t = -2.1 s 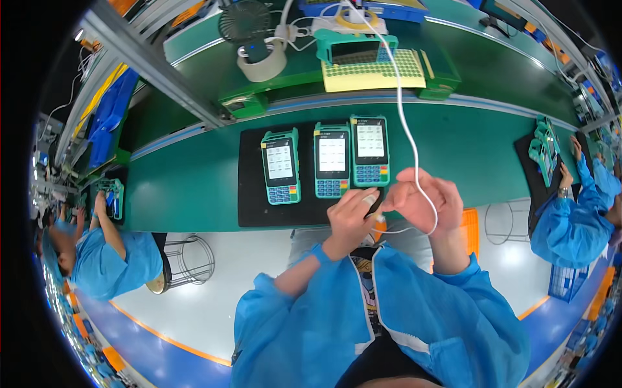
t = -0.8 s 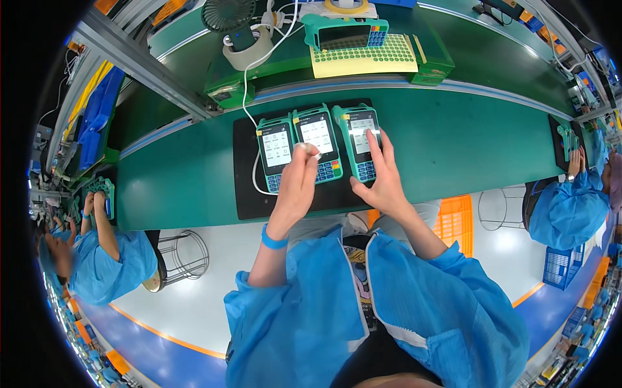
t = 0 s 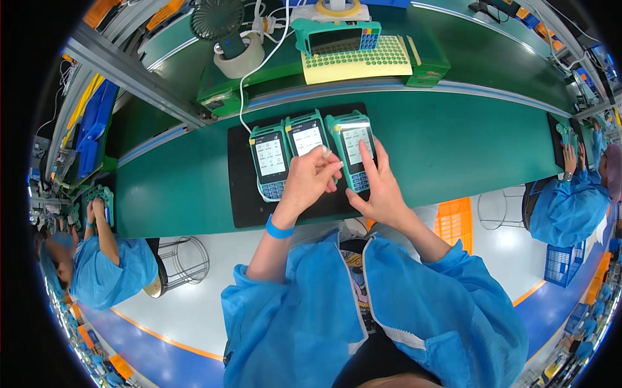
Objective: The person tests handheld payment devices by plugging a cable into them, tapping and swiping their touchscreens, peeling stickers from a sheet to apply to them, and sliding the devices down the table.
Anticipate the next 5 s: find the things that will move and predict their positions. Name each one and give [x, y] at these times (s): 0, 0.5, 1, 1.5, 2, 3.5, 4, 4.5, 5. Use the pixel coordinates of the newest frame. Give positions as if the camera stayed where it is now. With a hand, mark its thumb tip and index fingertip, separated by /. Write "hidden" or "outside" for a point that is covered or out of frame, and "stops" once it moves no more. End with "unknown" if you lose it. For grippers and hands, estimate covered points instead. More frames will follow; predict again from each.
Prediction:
white charging cable: [241, 114] [241, 112] [231, 122] [227, 131] [230, 127] [238, 119] [239, 116] [236, 107] [236, 103]
green payment terminal: [355, 150] [356, 152] [362, 151] [370, 149] [361, 150] [352, 153] stops
green payment terminal: [308, 143] [308, 143] [308, 143] [308, 143] [308, 143] [316, 156] stops
left hand: [339, 165]/[335, 164] [337, 168]/[336, 165] [350, 162]/[347, 158] [371, 148]/[364, 148] [353, 156]/[349, 157] [291, 170]/[292, 168] [300, 170]/[299, 173] stops
right hand: [350, 192]/[363, 143] [379, 72]/[378, 62] [367, 77]/[370, 72] [359, 110]/[358, 106] [351, 115]/[361, 92] [309, 186]/[312, 144] [308, 189]/[314, 147] [363, 118]/[362, 94] [371, 67]/[372, 58]

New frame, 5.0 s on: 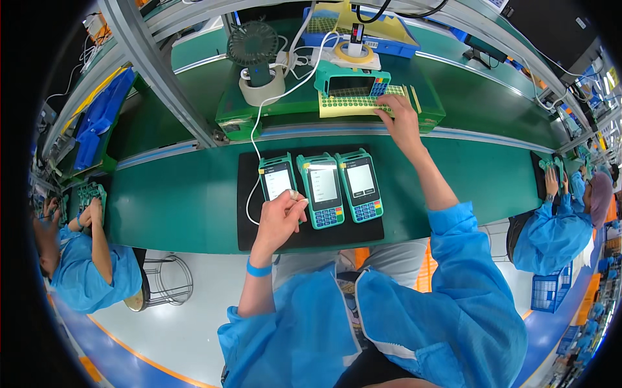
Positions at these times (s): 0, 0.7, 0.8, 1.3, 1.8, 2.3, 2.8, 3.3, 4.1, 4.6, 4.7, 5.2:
white charging cable: [255, 128] [250, 140] [251, 141] [251, 141] [253, 139] [252, 141] [260, 138] [253, 135] [264, 126] [258, 131] [262, 131] [266, 133]
green payment terminal: [278, 184] [278, 184] [278, 184] [278, 184] [278, 184] [278, 184] [286, 185] [290, 192] [289, 195] [297, 194] [299, 190] [302, 184]
left hand: [304, 203]/[303, 204] [332, 192]/[323, 193] [335, 192]/[326, 192] [340, 189]/[330, 189] [304, 207]/[305, 210] [207, 207]/[216, 207] [256, 206]/[260, 209] [271, 203]/[273, 211] [271, 211]/[272, 215] [281, 202]/[278, 205] [288, 198]/[283, 202] [306, 190]/[295, 199]
right hand: [378, 111]/[380, 103] [325, 157]/[324, 153] [320, 157]/[319, 154] [314, 155]/[314, 148] [313, 214]/[320, 170] [317, 208]/[315, 171] [280, 220]/[280, 179] [283, 228]/[284, 188] [394, 114]/[394, 103] [383, 117]/[384, 113] [364, 128]/[365, 124] [282, 158]/[284, 154]

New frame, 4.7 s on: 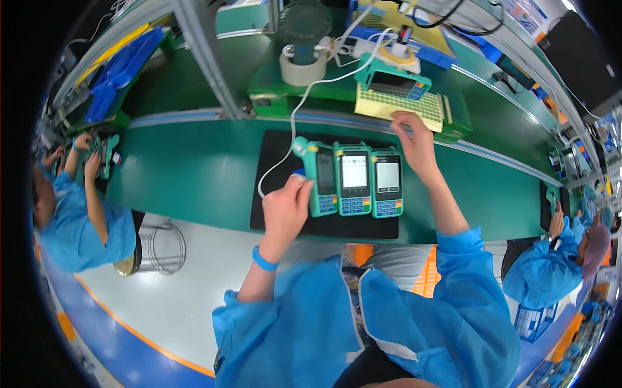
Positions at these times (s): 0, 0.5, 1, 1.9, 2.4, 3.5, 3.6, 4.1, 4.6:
white charging cable: [294, 112] [298, 114] [296, 115] [300, 116] [300, 116] [273, 96] [281, 97] [275, 94] [268, 96]
green payment terminal: [388, 182] [388, 182] [388, 182] [388, 182] [388, 182] [388, 182] [388, 182] [388, 182] [484, 190]
green payment terminal: [354, 178] [354, 178] [354, 178] [354, 178] [354, 178] [354, 178] [354, 178] [354, 178] [460, 185]
green payment terminal: [320, 178] [323, 172] [320, 178] [310, 180] [308, 178] [285, 168] [291, 175] [291, 175] [414, 180]
black mat: [334, 192] [334, 192] [334, 192] [334, 192] [334, 192] [334, 192] [334, 192] [333, 190] [439, 190]
left hand: [310, 184]/[303, 187] [329, 179]/[317, 186] [313, 185]/[305, 190] [293, 197]/[291, 206] [294, 196]/[291, 203] [195, 183]/[197, 181] [201, 180]/[202, 180] stops
right hand: [394, 128]/[396, 123] [309, 143]/[311, 139] [312, 155]/[313, 139] [303, 208]/[309, 165] [301, 205]/[314, 161] [271, 207]/[277, 172] [259, 209]/[261, 180] [239, 204]/[242, 176] [361, 204]/[365, 191]

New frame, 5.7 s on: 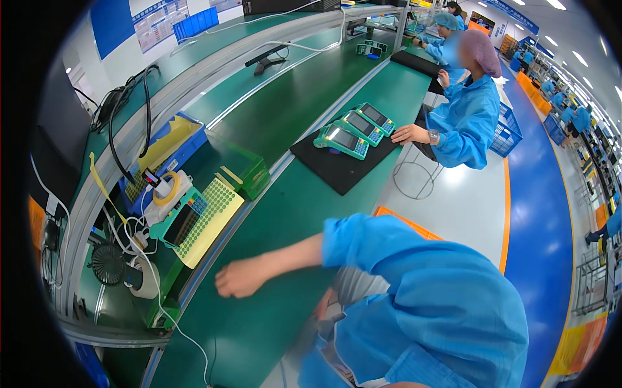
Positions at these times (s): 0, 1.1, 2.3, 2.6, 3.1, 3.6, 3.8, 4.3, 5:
white charging cable: [160, 306] [161, 312] [161, 318] [161, 319] [161, 319] [161, 321] [160, 322] [161, 322] [186, 316]
right hand: [237, 296]/[232, 292] [223, 318]/[221, 318] [223, 321]/[220, 321] [223, 321]/[219, 321] [223, 321]/[219, 321] [223, 321]/[219, 320] [223, 321]/[220, 321] [222, 321]/[218, 321] [224, 302]/[218, 305]

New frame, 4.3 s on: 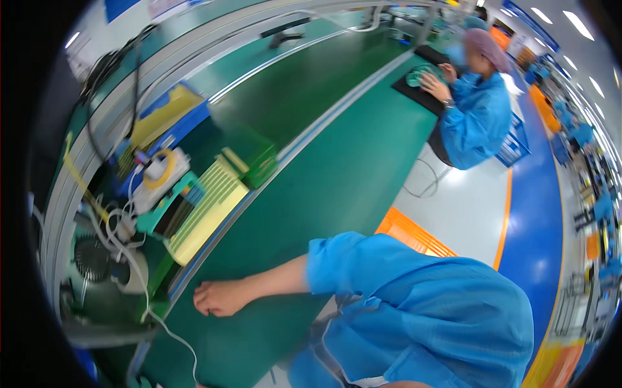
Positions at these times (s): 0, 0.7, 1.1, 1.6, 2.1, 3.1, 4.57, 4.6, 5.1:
white charging cable: [149, 310] [176, 310] [183, 318] [176, 320] [173, 298] [217, 262] [220, 262] [214, 260] [208, 272]
left hand: [195, 386]/[195, 387] [201, 380]/[202, 381] outside/[203, 386] [228, 381]/[222, 376] outside outside [267, 369]/[259, 351] [275, 365]/[265, 344] [287, 345]/[293, 335]
right hand: [215, 316]/[210, 317] [217, 297]/[211, 301] [223, 323]/[207, 322] [236, 380]/[216, 374] [219, 347]/[217, 351] [318, 247]/[311, 255] [294, 334]/[306, 332] [293, 338]/[304, 334] [303, 351]/[302, 344]

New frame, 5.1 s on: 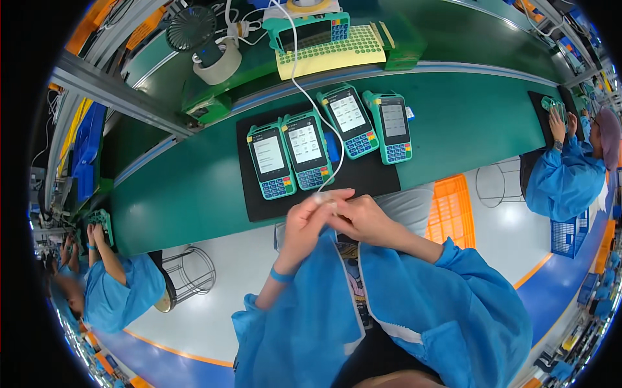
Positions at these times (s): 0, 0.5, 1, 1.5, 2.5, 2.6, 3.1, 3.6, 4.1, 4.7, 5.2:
white charging cable: [306, 94] [206, 111] [222, 108] [233, 88] [235, 112] [235, 112] [244, 113] [253, 112] [251, 112] [250, 116] [223, 129]
green payment terminal: [393, 127] [393, 127] [393, 127] [388, 122] [381, 129] [379, 127] [385, 131] [387, 128] [391, 131] [383, 126] [393, 118]
green payment terminal: [350, 120] [345, 117] [338, 134] [342, 133] [342, 133] [342, 133] [342, 133] [342, 133] [342, 133] [342, 133] [344, 138]
left hand: [322, 204]/[334, 201] [166, 225]/[162, 213] [291, 180]/[293, 169] [329, 156]/[329, 158] [367, 139]/[362, 149] [366, 140]/[362, 150] [374, 143]/[364, 150] [392, 135]/[378, 141] [398, 130]/[385, 135] [376, 142]/[367, 150] [313, 159]/[316, 164]
right hand: [326, 223]/[330, 217] [346, 146]/[337, 109] [336, 175]/[331, 143] [378, 151]/[392, 111] [369, 162]/[381, 118] [374, 157]/[383, 119] [363, 55]/[363, 47] [373, 87]/[369, 82] [363, 97]/[366, 92] [379, 157]/[385, 120] [348, 177]/[356, 130]

